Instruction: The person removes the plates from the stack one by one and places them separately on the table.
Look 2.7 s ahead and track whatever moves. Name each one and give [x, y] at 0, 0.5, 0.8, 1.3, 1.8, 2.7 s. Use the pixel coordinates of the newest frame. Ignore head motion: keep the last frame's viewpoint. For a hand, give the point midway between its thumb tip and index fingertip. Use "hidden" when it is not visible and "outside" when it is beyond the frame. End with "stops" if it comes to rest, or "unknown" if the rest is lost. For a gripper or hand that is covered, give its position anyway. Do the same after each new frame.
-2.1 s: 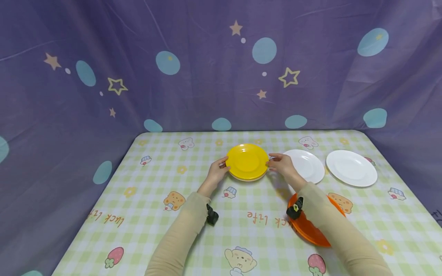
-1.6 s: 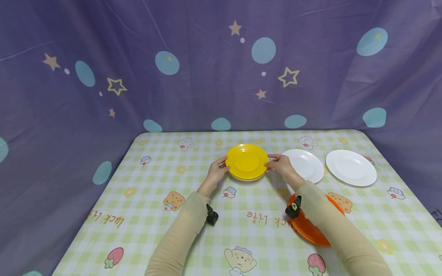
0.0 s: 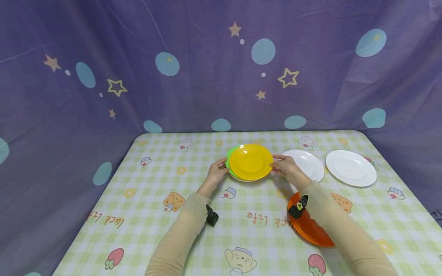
large yellow plate: [251, 162] [253, 162] [256, 163] [265, 166] [273, 169] [291, 175]
right hand: [266, 160] [268, 160] [272, 160] [281, 163] [290, 166] [307, 171]

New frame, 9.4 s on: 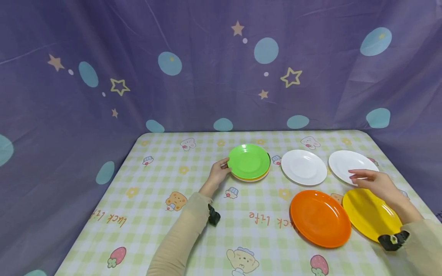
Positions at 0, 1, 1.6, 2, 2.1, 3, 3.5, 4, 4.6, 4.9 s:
green plate: [249, 161] [249, 161] [249, 161] [248, 160] [248, 160] [246, 161] [245, 161] [242, 160] [238, 159] [232, 158]
right hand: [346, 176] [292, 159] [274, 158] [269, 157] [268, 157] [265, 159] stops

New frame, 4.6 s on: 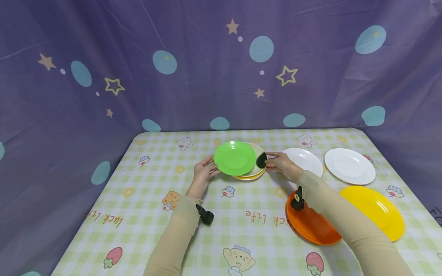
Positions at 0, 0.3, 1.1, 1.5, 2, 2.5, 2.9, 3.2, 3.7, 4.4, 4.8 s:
green plate: [235, 158] [228, 157] [213, 157] [207, 159] [204, 161] [202, 163] stops
left hand: [210, 161] [204, 161] [189, 163] [183, 165] [179, 167] [177, 167] [176, 167] [176, 167] [177, 168] [187, 158] [203, 158]

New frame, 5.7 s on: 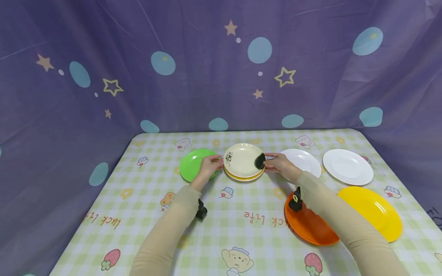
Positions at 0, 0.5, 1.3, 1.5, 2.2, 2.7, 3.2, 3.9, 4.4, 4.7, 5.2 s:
cream plate with leaf pattern: [244, 160] [244, 160] [243, 161] [243, 161] [242, 161] [240, 162] [241, 160] [237, 159] [230, 158] [226, 159] [217, 160]
left hand: [218, 159] [219, 160] [220, 160] [220, 160] [218, 161] [216, 160] [217, 159] [212, 158] [206, 158] [202, 159] [193, 161]

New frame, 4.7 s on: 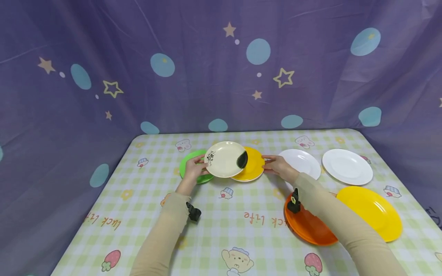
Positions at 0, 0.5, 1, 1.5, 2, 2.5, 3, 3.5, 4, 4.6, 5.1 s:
cream plate with leaf pattern: [226, 159] [216, 161] [208, 160] [200, 160] [191, 161] [181, 161] [171, 162] [165, 162] [158, 165] stops
left hand: [202, 160] [193, 161] [184, 162] [176, 163] [167, 164] [157, 166] [147, 168] [141, 170] [136, 173] stops

